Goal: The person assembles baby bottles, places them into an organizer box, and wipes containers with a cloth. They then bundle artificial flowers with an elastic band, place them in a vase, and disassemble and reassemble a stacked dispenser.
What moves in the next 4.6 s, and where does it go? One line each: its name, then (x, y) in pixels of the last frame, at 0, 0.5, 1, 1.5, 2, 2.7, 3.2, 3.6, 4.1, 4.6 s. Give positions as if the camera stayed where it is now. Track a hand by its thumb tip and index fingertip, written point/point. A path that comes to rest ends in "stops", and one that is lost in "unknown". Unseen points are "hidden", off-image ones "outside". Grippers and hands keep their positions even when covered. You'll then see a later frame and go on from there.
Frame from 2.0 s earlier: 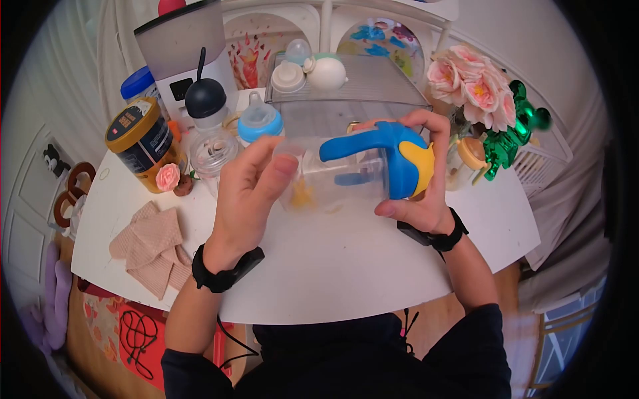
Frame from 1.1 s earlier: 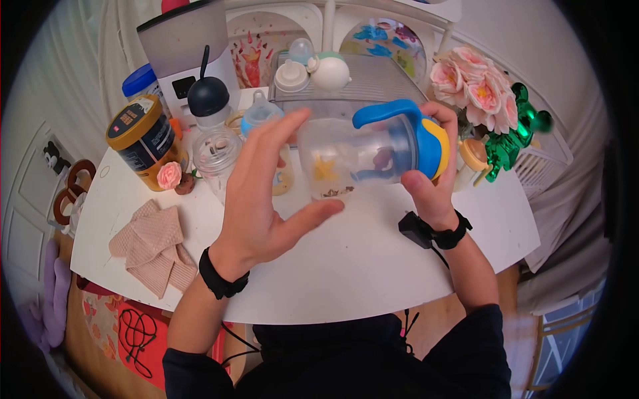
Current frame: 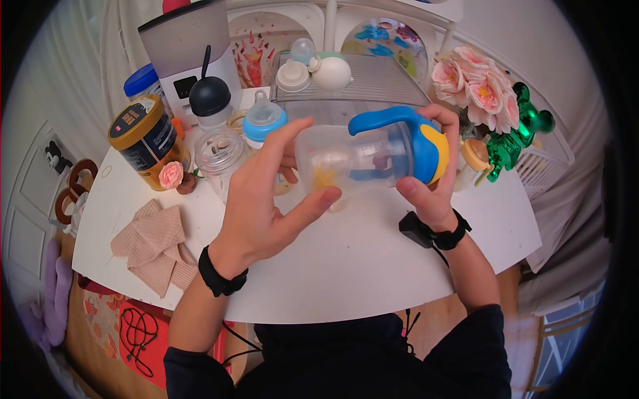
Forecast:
sippy cup with blue handles and yellow lid: (370, 156) (370, 155) (360, 163) (358, 170) (363, 149) (377, 147) (356, 165) (349, 169) (353, 152) (364, 144)
left hand: (337, 205)/(307, 120) (332, 197)/(308, 113) (297, 155)/(298, 137) (266, 124)/(304, 172) (331, 184)/(308, 113) (332, 210)/(325, 126) (266, 177)/(290, 132) (251, 120)/(303, 170) (318, 187)/(307, 117) (326, 206)/(327, 137)
right hand: (393, 184)/(422, 107) (392, 188)/(421, 106) (381, 203)/(414, 111) (370, 224)/(407, 117) (391, 177)/(406, 106) (407, 165)/(414, 101) (382, 222)/(417, 100) (367, 227)/(395, 113) (388, 191)/(399, 96) (407, 167)/(401, 91)

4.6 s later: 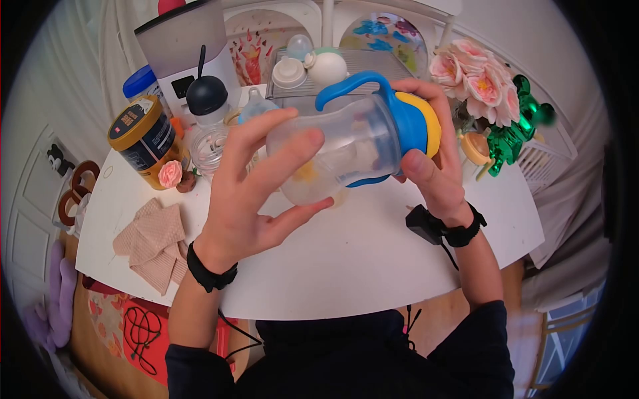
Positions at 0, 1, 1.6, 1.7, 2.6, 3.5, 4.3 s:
sippy cup with blue handles and yellow lid: (355, 139) (334, 132) (334, 134) (335, 133) (334, 142) (339, 151) (359, 153)
left hand: (320, 201)/(316, 132) (239, 121)/(311, 144) (290, 154)/(299, 128) (292, 165)/(298, 129) (325, 195)/(279, 141) (320, 196)/(294, 149) (349, 215)/(319, 139)
right hand: (399, 161)/(394, 83) (382, 184)/(352, 67) (380, 176)/(353, 61) (377, 164)/(354, 59) (350, 123)/(353, 78) (366, 92)/(379, 105) (358, 145)/(376, 102)

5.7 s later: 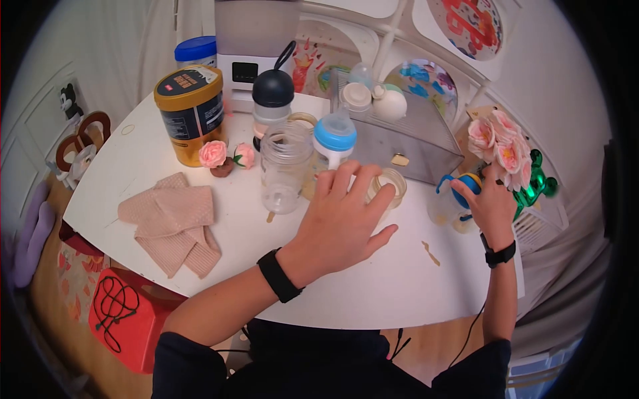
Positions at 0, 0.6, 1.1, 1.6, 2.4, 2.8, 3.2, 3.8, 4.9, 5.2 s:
baby bottle with light blue collar: (330, 152) (329, 155) (402, 140) (491, 238) (488, 229) (493, 223) stops
small amber bottle without handles: (384, 193) (384, 227) (385, 237) (389, 217) (386, 213) (385, 213) (384, 211) (378, 208) (375, 217) (369, 224)
white and green domed lid with straw: (389, 104) (389, 104) (389, 104) (389, 104) (389, 104) (389, 104) (389, 104) (419, 84) (395, 181) (384, 194)
left hand: (387, 228)/(390, 192) (392, 242)/(379, 228) (389, 250)/(386, 231) (387, 231)/(388, 192) (387, 224)/(381, 185) (384, 225)/(381, 187) (385, 224)/(377, 181) (384, 225)/(375, 178) (376, 233)/(362, 187) (378, 236)/(362, 202)
right hand: (451, 183)/(483, 185) (335, 150)/(364, 117) (420, 135)/(431, 109) (498, 241)/(509, 219) (499, 240)/(508, 200) (519, 211)/(528, 174) (406, 121)/(420, 98) (407, 87)/(426, 76) (388, 190)/(403, 172) (376, 211)/(395, 186)

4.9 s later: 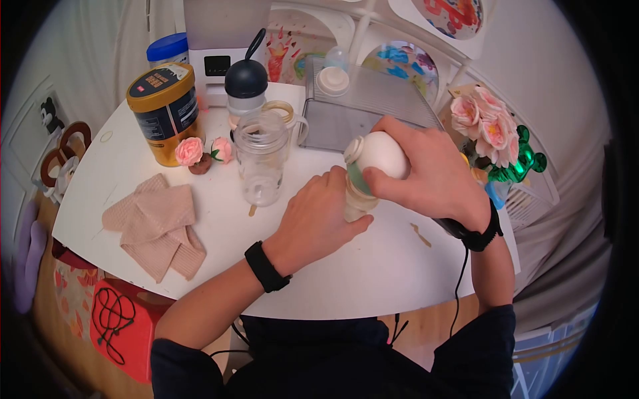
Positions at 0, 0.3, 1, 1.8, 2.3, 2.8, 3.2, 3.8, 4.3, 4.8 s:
small amber bottle without handles: (359, 201) (354, 209) (356, 207) (360, 198) (357, 206) (356, 207) (355, 198) (329, 153) (335, 148) (335, 148)
white and green domed lid with straw: (376, 163) (367, 177) (368, 174) (388, 170) (373, 176) (370, 177) (381, 170) (476, 108) (470, 113) (486, 113)
clear wide-mouth bottle: (262, 160) (262, 160) (262, 160) (262, 160) (262, 160) (262, 160) (262, 160) (262, 160) (262, 160) (340, 189)
left hand: (362, 218)/(344, 172) (365, 221)/(345, 187) (364, 224)/(341, 190) (365, 223)/(342, 191) (366, 224)/(348, 188) (369, 224)/(346, 192) (367, 218)/(344, 184) (330, 182)/(309, 137) (308, 120)/(267, 88) (367, 199)/(341, 137)
right hand: (369, 173)/(385, 153) (359, 195)/(377, 168) (360, 184)/(372, 160) (377, 181)/(387, 153) (360, 191)/(375, 159) (358, 196)/(372, 164) (368, 188)/(378, 152) (470, 94)/(465, 85) (461, 100)/(462, 98) (485, 101)/(478, 95)

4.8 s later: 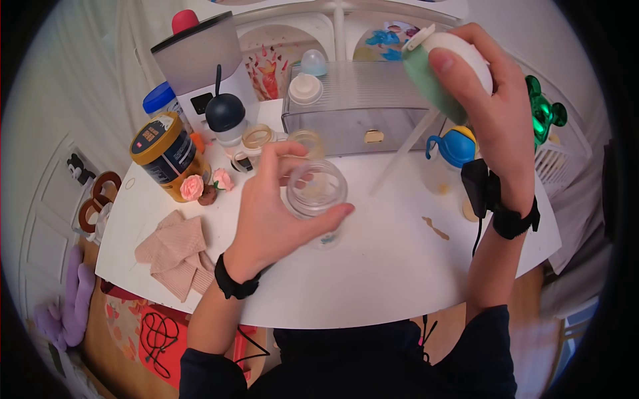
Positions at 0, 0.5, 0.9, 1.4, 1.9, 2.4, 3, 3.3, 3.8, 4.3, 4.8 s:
white and green domed lid with straw: (447, 73) (423, 90) (368, 174) (366, 174) (358, 171) (359, 172) (363, 170) (355, 173) (355, 171) (360, 169) (354, 171)
clear wide-mouth bottle: (318, 199) (347, 205) (357, 220) (352, 218) (351, 214) stops
left hand: (342, 207)/(299, 150) (369, 235)/(340, 166) (364, 248)/(354, 188) (365, 239)/(343, 196) (366, 236)/(344, 185) (365, 236)/(342, 188) (365, 236)/(342, 186) (364, 236)/(341, 183) (364, 235)/(339, 184) stops
right hand: (432, 59)/(436, 53) (403, 95)/(404, 61) (368, 196)/(362, 152) (349, 195)/(382, 147) (400, 187)/(350, 136) (360, 183)/(366, 125) (378, 147)/(368, 109) (400, 188)/(337, 150) (346, 192)/(359, 133) (379, 140)/(363, 108) (371, 213)/(344, 140)

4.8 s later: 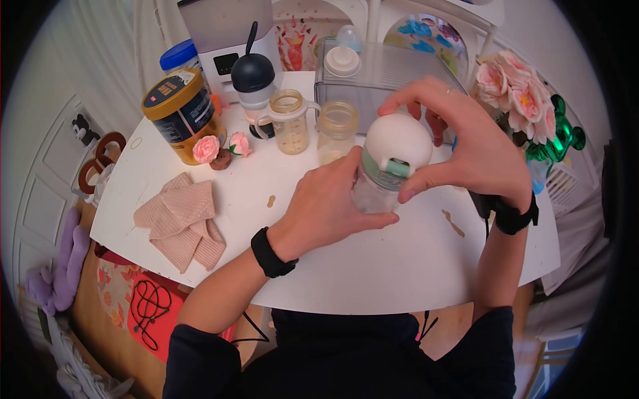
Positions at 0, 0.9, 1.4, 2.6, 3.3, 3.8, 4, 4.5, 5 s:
small amber bottle without handles: (337, 133) (337, 133) (337, 133) (337, 133) (337, 133) (337, 133) (337, 133) (339, 133) (348, 143)
white and green domed lid with straw: (396, 150) (398, 152) (395, 151) (259, 135) (229, 116) stops
clear wide-mouth bottle: (375, 194) (379, 198) (377, 198) (272, 183) (243, 161) (240, 157) stops
white nipple collar with weighted straw: (342, 62) (342, 62) (342, 62) (342, 62) (339, 59) (362, 27) (384, 2) outside (378, 10)
left hand: (390, 221)/(368, 165) (387, 221)/(366, 168) (386, 223)/(371, 162) (289, 203)/(268, 158) (261, 179)/(226, 141) (248, 194)/(211, 169) (307, 204)/(274, 177) (353, 160)/(318, 119) (356, 159)/(329, 132)
right hand: (409, 196)/(391, 115) (386, 158)/(420, 123) (382, 155)/(418, 127) (369, 75)/(393, 69) (330, 77)/(356, 50) (347, 39)/(371, 16) (366, 7)/(396, 3) outside (353, 23)/(391, 18)

